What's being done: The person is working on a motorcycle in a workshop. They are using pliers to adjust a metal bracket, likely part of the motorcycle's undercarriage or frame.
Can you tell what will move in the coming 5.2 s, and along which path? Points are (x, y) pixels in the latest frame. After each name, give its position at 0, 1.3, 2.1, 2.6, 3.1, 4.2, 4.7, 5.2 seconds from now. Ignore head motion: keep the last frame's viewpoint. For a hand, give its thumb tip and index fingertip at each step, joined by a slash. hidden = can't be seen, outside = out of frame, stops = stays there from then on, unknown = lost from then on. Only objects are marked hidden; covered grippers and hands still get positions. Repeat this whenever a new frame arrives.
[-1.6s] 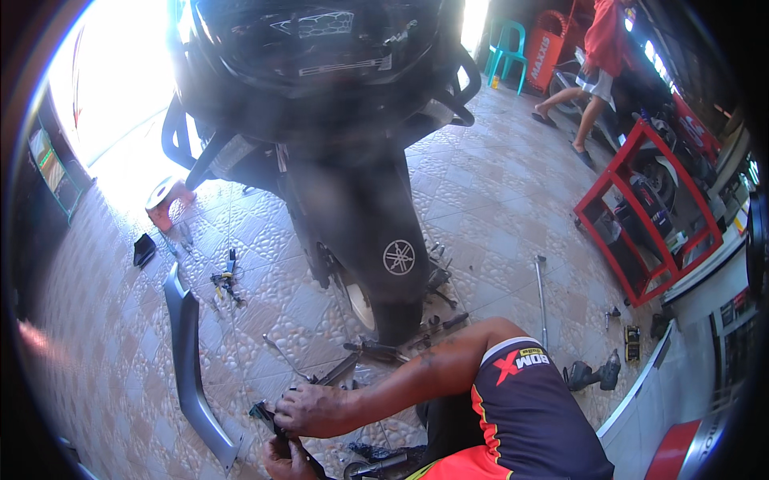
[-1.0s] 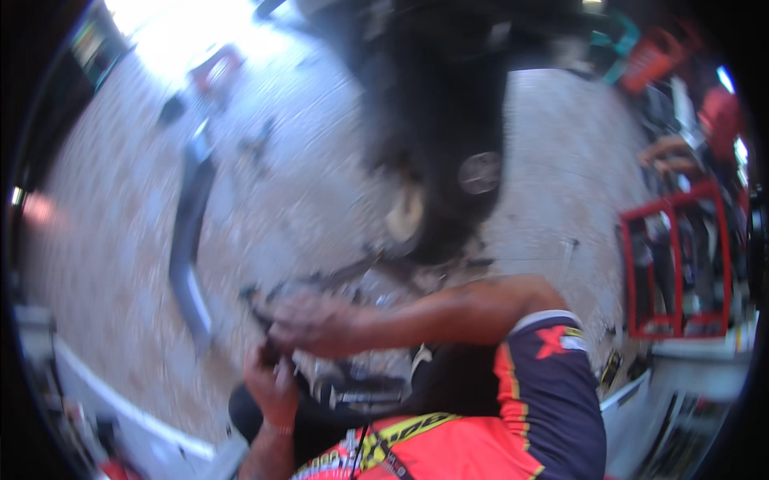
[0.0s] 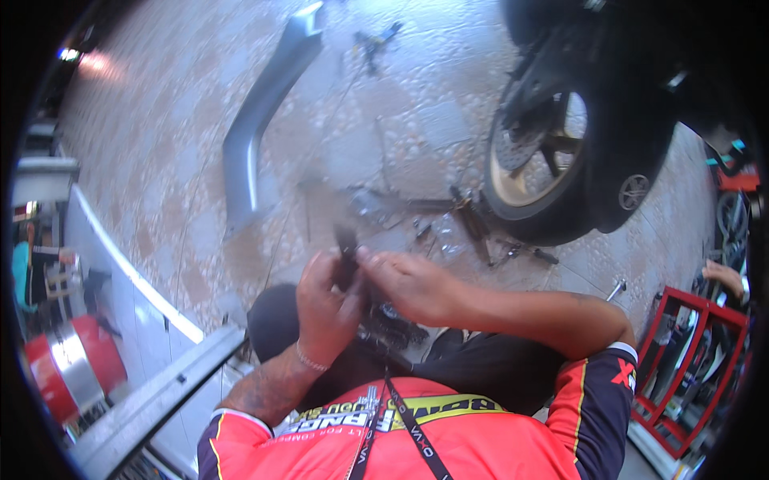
black forked metal bracket: (347, 262) (360, 269) (364, 286) (363, 336) hidden hidden hidden hidden
left hand: (361, 276)/(350, 271) (371, 275)/(359, 270) (374, 287)/(368, 276) (375, 337)/(369, 322) unknown
right hand: (360, 260)/(367, 287) (421, 238)/(424, 234) (381, 247)/(379, 241) (386, 302)/(391, 297) outside unknown

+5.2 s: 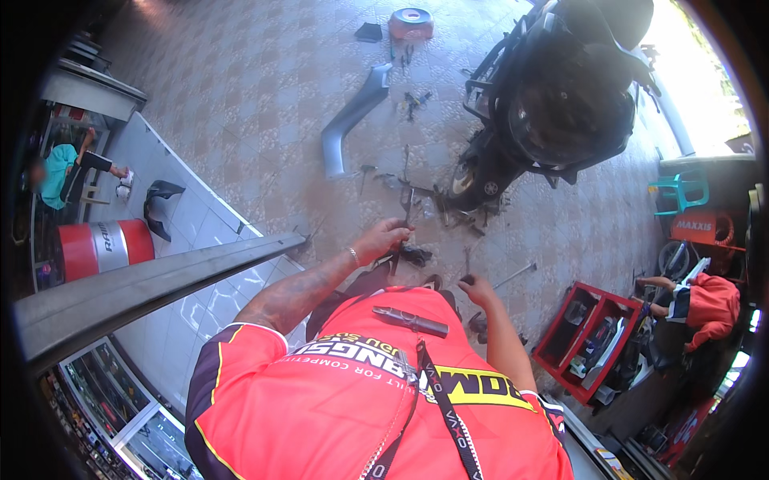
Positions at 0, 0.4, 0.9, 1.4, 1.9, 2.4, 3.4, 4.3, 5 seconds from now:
black forked metal bracket: (401, 234) (394, 224) (383, 265) (308, 330) (238, 394) (194, 377) (148, 358) (150, 340) (200, 361)
left hand: (407, 232)/(413, 230) (397, 226)/(401, 225) (393, 253)/(392, 262) (307, 323)/(314, 318) (235, 391)/(235, 382) (199, 378)/(193, 372) (143, 355)/(148, 350) (145, 340)/(149, 338) (196, 361)/(198, 364)
right hand: (459, 285)/(464, 284) (490, 288)/(491, 290) (518, 255)/(522, 259) (313, 295)/(318, 287) (249, 295)/(254, 283) (186, 273)/(192, 261) (71, 281)/(66, 277) (127, 355)/(134, 356) (150, 383)/(156, 380)

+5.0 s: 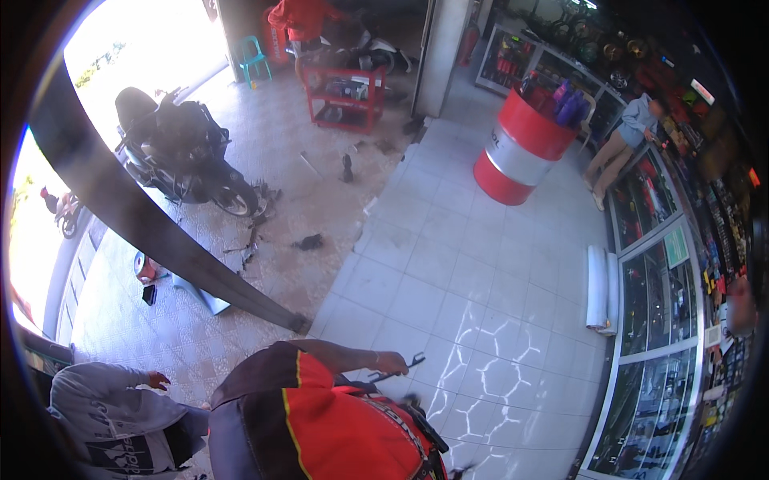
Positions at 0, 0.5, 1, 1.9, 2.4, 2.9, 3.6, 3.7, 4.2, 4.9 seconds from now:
black forked metal bracket: (394, 371) (397, 312) (417, 246) (413, 145) (423, 118) (413, 110) (399, 94) (400, 89) (407, 83) (416, 66)
long-nose pliers with black and yellow handles: (460, 472) (504, 307) (462, 216) (445, 132) (445, 104) (435, 99) (424, 84) (425, 82) (424, 76) (436, 61)
left hand: (395, 376)/(402, 376) (404, 316)/(407, 316) (421, 245)/(426, 248) (413, 142)/(419, 144) (424, 116)/(429, 118) (417, 110)/(420, 113) (404, 95)/(408, 97) (405, 91)/(410, 93) (408, 79)/(414, 87) (422, 65)/(424, 73)
right hand: (454, 443)/(451, 437) (507, 312)/(500, 301) (457, 228)/(452, 218) (441, 135)/(437, 128) (443, 109)/(437, 103) (433, 101)/(429, 97) (418, 87)/(413, 81) (420, 84)/(414, 79) (417, 74)/(418, 78) (429, 59)/(428, 64)

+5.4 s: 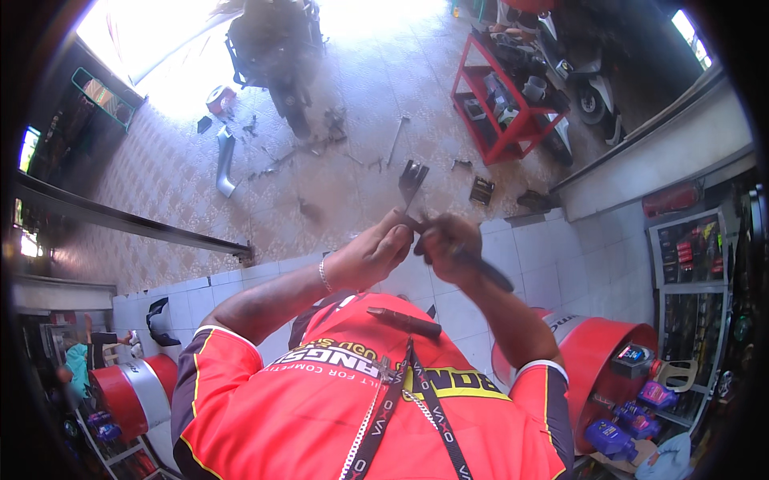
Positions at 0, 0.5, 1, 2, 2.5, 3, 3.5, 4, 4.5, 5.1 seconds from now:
black forked metal bracket: (399, 214) (406, 218) (417, 257) (415, 239) (413, 251) (418, 263) (402, 233) (418, 260) (431, 264) (416, 245)
long-nose pliers with black and yellow handles: (449, 246) (443, 241) (460, 278) (461, 270) (465, 284) (456, 290) (435, 259) (447, 276) (467, 278) (455, 276)
left hand: (407, 226)/(419, 233) (411, 226)/(416, 228) (424, 261)/(421, 269) (421, 243)/(425, 258) (419, 254)/(424, 269) (422, 266)/(424, 277) (408, 244)/(412, 242) (424, 271)/(417, 266) (438, 276)/(427, 272) (424, 258)/(422, 255)
right hand: (425, 233)/(426, 232) (451, 211)/(421, 227) (459, 267)/(434, 278) (455, 272)/(452, 246) (455, 286)/(450, 255) (434, 286)/(442, 266) (435, 237)/(417, 248) (439, 265)/(428, 292) (457, 280)/(458, 285) (452, 294)/(455, 266)

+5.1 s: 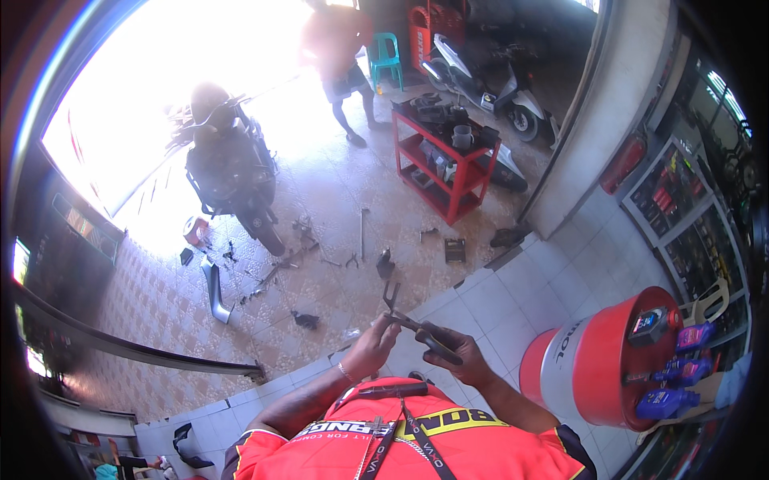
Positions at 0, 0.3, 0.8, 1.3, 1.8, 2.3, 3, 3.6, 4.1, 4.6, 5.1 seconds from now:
long-nose pliers with black and yellow handles: (425, 336) (424, 335) (423, 330) (416, 322) (414, 333) (412, 326) (411, 328) (407, 318) (407, 328) (413, 327) (425, 317)
right hand: (427, 352)/(423, 328) (415, 341)/(417, 320) (417, 330)/(415, 319) (396, 332)/(402, 330) (408, 327)/(405, 321) (402, 327)/(401, 319) (401, 320)/(400, 314) (396, 321)/(401, 314) (396, 320)/(398, 312) (405, 330)/(406, 323) (408, 333)/(416, 329)

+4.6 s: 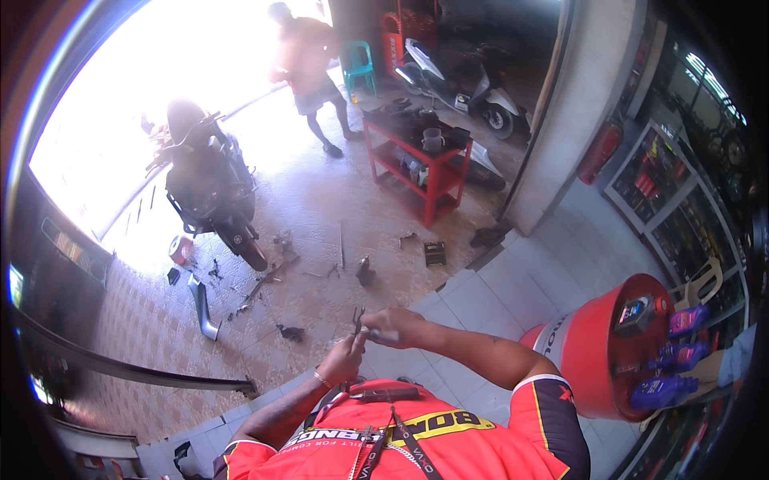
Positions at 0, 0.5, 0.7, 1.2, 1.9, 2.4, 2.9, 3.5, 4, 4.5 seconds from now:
black forked metal bracket: (353, 341) (360, 339) (366, 334) (385, 335) (359, 335) (328, 327) (310, 335) (293, 338) stops
long-nose pliers with black and yellow handles: (380, 334) (390, 323) (399, 326) (419, 321) (389, 344) (353, 322) (331, 341) (318, 338) (312, 345) (322, 360)
left hand: (361, 335)/(361, 349) (367, 334)/(369, 348) (372, 334)/(375, 348) (388, 338)/(389, 348) (355, 335)/(367, 345) (325, 330)/(339, 342) (305, 337)/(318, 346) (290, 338)/(302, 345) stops
right hand: (372, 337)/(373, 330) (373, 340)/(382, 335) (388, 341)/(393, 338) (415, 333)/(423, 333) (387, 337)/(396, 351) (355, 339)/(365, 325) (320, 336)/(342, 342) (310, 339)/(332, 342) (303, 340)/(325, 349) (322, 331)/(328, 366)

